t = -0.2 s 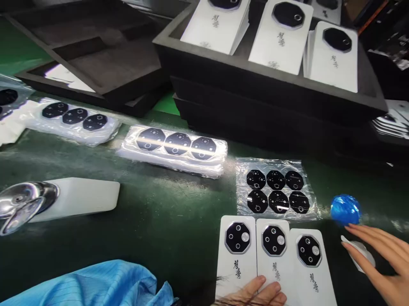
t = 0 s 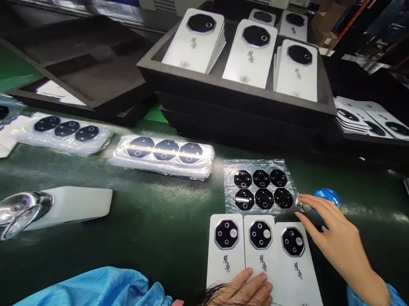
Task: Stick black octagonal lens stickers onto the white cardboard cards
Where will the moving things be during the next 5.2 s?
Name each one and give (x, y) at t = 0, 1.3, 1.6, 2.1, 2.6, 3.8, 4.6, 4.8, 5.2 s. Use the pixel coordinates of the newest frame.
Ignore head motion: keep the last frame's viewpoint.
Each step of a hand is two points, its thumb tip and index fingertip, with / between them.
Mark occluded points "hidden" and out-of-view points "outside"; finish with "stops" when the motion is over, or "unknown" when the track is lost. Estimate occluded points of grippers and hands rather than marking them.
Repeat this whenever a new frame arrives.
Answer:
black octagonal lens sticker: (283, 198) (282, 195) (283, 199) (282, 199) (296, 222) (293, 229) (288, 240) stops
left hand: outside/(271, 295) (224, 201)/(236, 194) (221, 194)/(234, 195) (227, 190)/(239, 187) (304, 236)/(297, 246) outside/(323, 291) (307, 299)/(304, 275) stops
right hand: (301, 209)/(295, 199) (287, 203)/(284, 181) (292, 209)/(282, 188) (290, 210)/(286, 188) (322, 242)/(307, 217) (312, 225)/(300, 224) (307, 232)/(297, 233) stops

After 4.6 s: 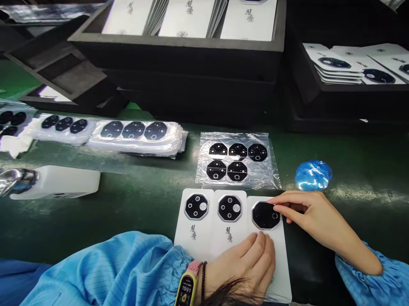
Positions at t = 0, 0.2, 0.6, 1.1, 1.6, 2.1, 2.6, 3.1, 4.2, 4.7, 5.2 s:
right hand: (274, 203)/(265, 205) (273, 204)/(264, 206) (273, 203)/(263, 206) (273, 202)/(263, 207) (272, 200)/(262, 208) (274, 199)/(262, 210) (274, 202)/(261, 209) (274, 202)/(262, 210) (280, 204)/(261, 204) (267, 208)/(258, 220) (286, 200)/(272, 201)

